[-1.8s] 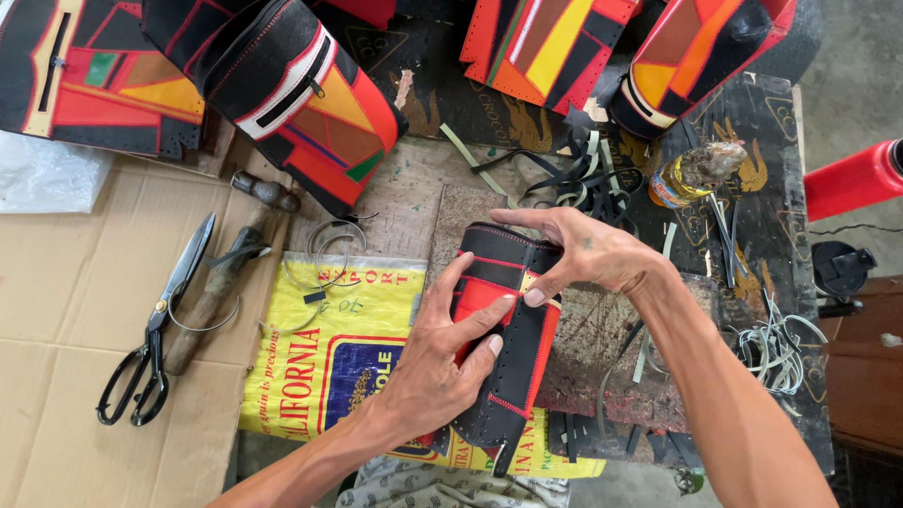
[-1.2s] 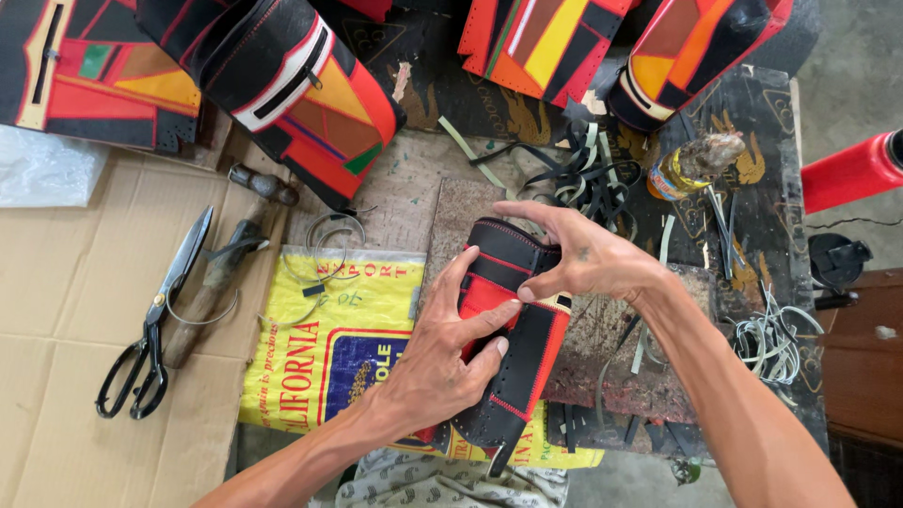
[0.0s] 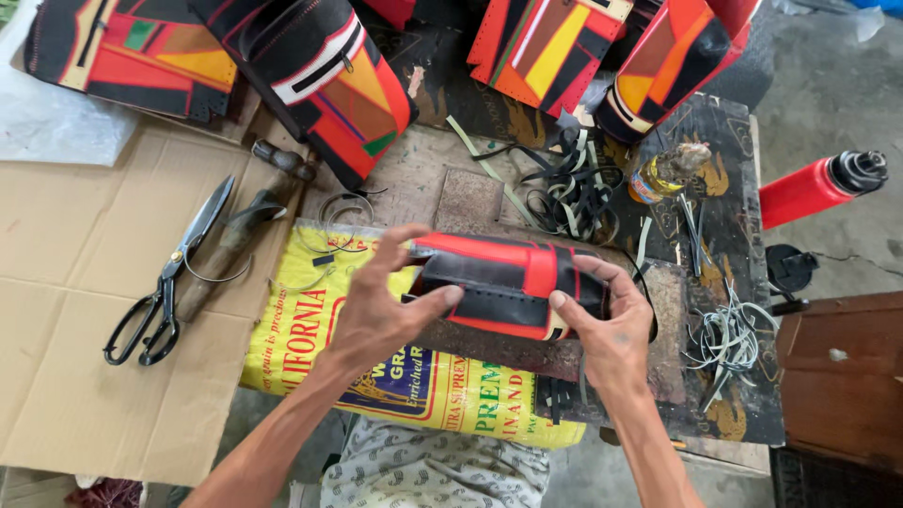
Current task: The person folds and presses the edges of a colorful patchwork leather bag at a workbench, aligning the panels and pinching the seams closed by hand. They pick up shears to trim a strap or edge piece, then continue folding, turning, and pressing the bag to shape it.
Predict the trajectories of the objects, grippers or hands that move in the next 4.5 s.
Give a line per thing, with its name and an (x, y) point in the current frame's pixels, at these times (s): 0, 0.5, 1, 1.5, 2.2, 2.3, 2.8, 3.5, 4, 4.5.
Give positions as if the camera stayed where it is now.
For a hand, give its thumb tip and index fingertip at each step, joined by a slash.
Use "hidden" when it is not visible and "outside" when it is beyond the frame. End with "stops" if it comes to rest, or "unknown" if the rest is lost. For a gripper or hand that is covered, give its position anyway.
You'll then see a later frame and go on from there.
red and black patchwork leather bag: (508, 286) (499, 295) (491, 300) (491, 293) (516, 259) (520, 256) (530, 240) (528, 243) (521, 241) (502, 232)
thin black leather strip: hidden hidden hidden hidden hidden hidden hidden (451, 256) (425, 270) (454, 283)
left hand: (456, 295)/(428, 230) (466, 295)/(450, 240) (464, 304)/(443, 267) (439, 293)/(433, 254) (447, 275)/(439, 272) (430, 295)/(435, 276) (358, 230)/(363, 230) (453, 247)/(449, 211) (416, 291)/(430, 265) (485, 334)/(459, 269)
right hand: (553, 297)/(577, 262) (535, 314)/(555, 261) (516, 308)/(548, 260) (534, 311)/(556, 265) (546, 316)/(585, 275) (545, 319)/(584, 278) (533, 321)/(582, 278) (439, 287)/(431, 295) (593, 281)/(620, 246) (542, 300)/(544, 265)

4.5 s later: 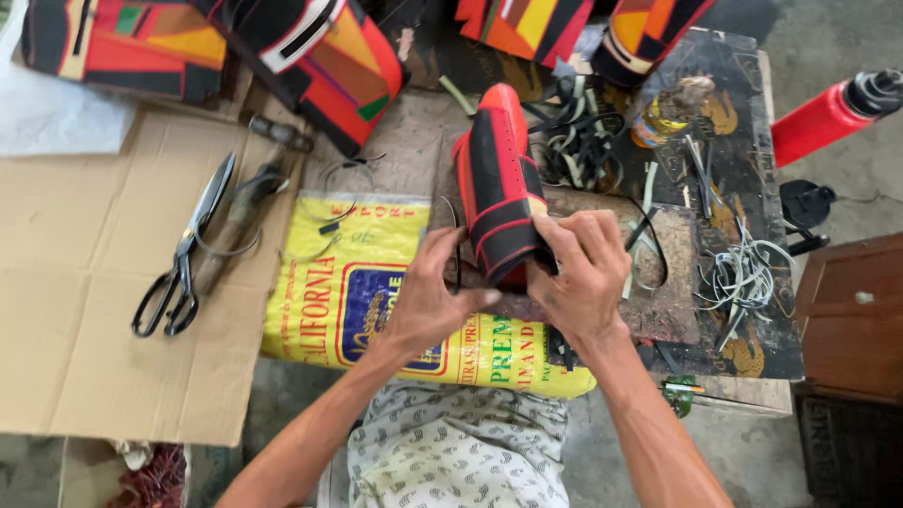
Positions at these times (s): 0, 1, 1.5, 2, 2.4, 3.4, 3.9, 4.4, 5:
red and black patchwork leather bag: (499, 186) (479, 180) (467, 165) (486, 168) (475, 167) (480, 164) (476, 162) stops
left hand: (492, 295)/(461, 232) (500, 192)/(497, 183) (509, 176)/(509, 170) (507, 192)/(498, 171) (498, 221)/(494, 184) (492, 202)/(491, 172) (495, 213)/(493, 173) (493, 218)/(489, 180) (498, 206)/(501, 191)
right hand: (546, 255)/(544, 217) (508, 266)/(516, 215) (474, 303)/(467, 261) (498, 305)/(470, 262) (502, 310)/(467, 263) (516, 295)/(479, 248) (508, 294)/(477, 248) (503, 298)/(475, 248) (502, 290)/(475, 250)

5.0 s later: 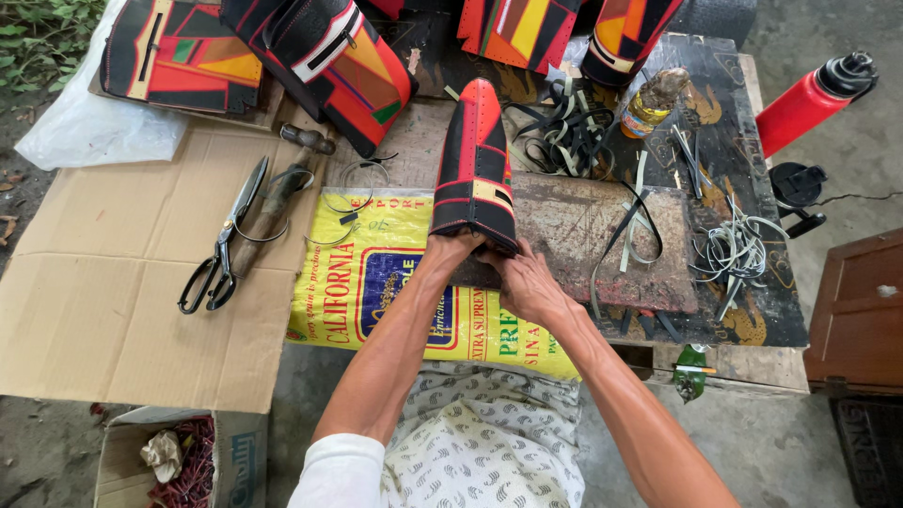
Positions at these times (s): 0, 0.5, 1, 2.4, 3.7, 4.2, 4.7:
red and black patchwork leather bag: (476, 167) (476, 163) (469, 169) (497, 175) (498, 174) (491, 177) (494, 194)
left hand: (504, 209)/(507, 198) (503, 199)/(497, 164) (502, 181)/(496, 160) (547, 195)/(528, 179) (541, 185)/(536, 153) (531, 184)/(536, 158) (524, 139)/(521, 125)
right hand: (512, 291)/(484, 253) (511, 287)/(485, 257) (510, 290)/(485, 258) (484, 277)/(482, 239) (476, 262)/(481, 232) (473, 249)/(479, 230) (480, 270)/(478, 237)

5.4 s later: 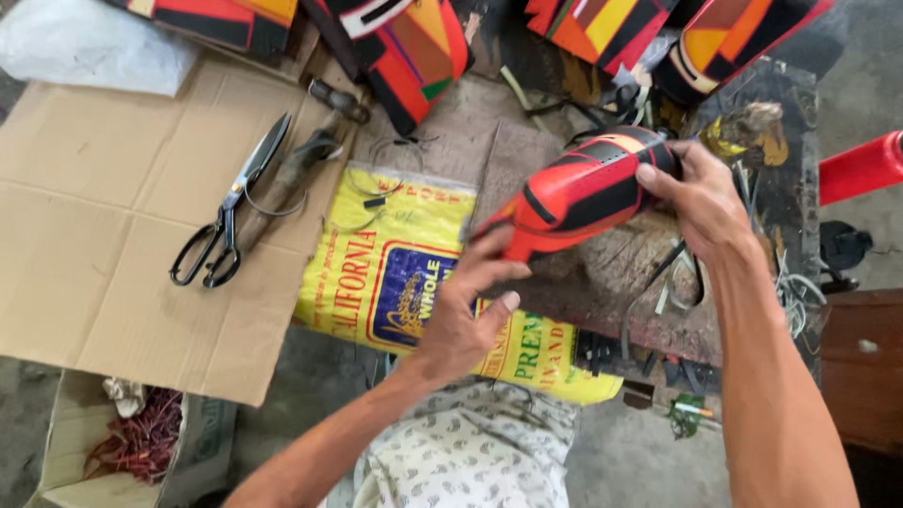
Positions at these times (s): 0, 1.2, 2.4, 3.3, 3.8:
red and black patchwork leather bag: (581, 195) (581, 219) (575, 217) (580, 222) (591, 212)
left hand: (514, 297)/(522, 270) (513, 336)/(535, 299) (519, 300)/(525, 291) (525, 316)/(532, 297) (522, 296)/(541, 272)
right hand: (638, 167)/(646, 144) (579, 177)/(602, 136) (592, 171)/(610, 142) (611, 176)/(636, 132) (571, 297)/(605, 186)

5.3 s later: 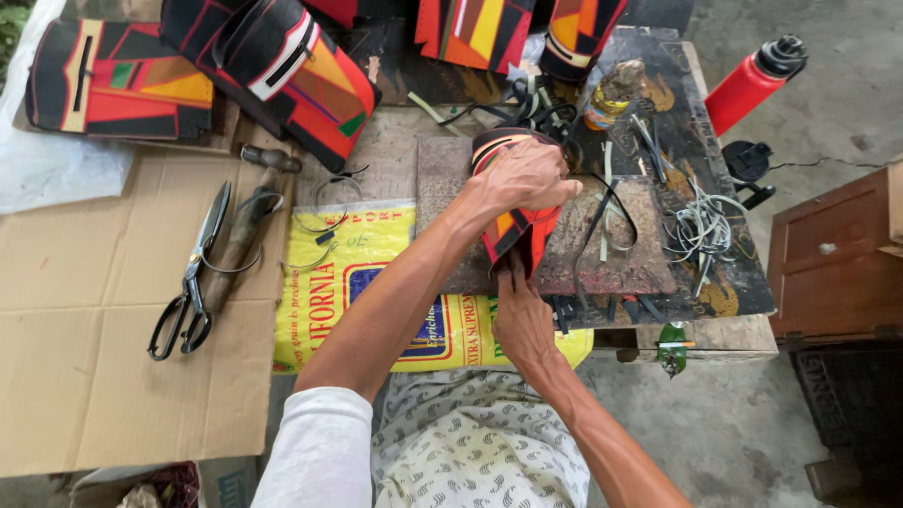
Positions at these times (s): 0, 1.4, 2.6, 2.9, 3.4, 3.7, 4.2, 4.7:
left hand: (572, 191)/(549, 187) (562, 201)/(543, 192) stops
right hand: (506, 311)/(504, 267) (514, 344)/(503, 295) (506, 317)/(496, 273) (505, 319)/(495, 270) (502, 321)/(492, 275) (499, 310)/(496, 272) (493, 317)/(500, 267) (500, 315)/(497, 279)

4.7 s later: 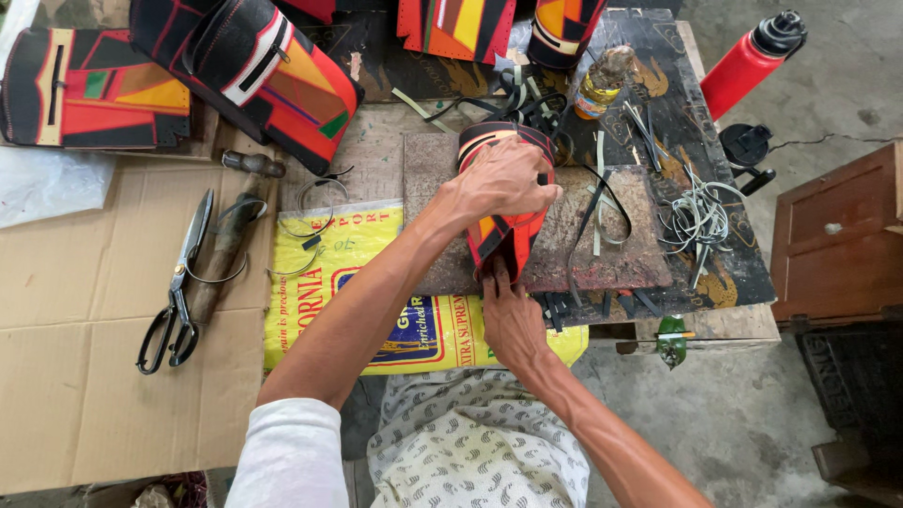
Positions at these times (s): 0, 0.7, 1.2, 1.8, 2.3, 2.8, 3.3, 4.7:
right hand: (497, 309)/(493, 272) (499, 310)/(489, 269) (500, 305)/(487, 272) (511, 333)/(498, 288) (502, 320)/(493, 301) (508, 321)/(497, 300) (508, 338)/(498, 318) (507, 339)/(501, 326)

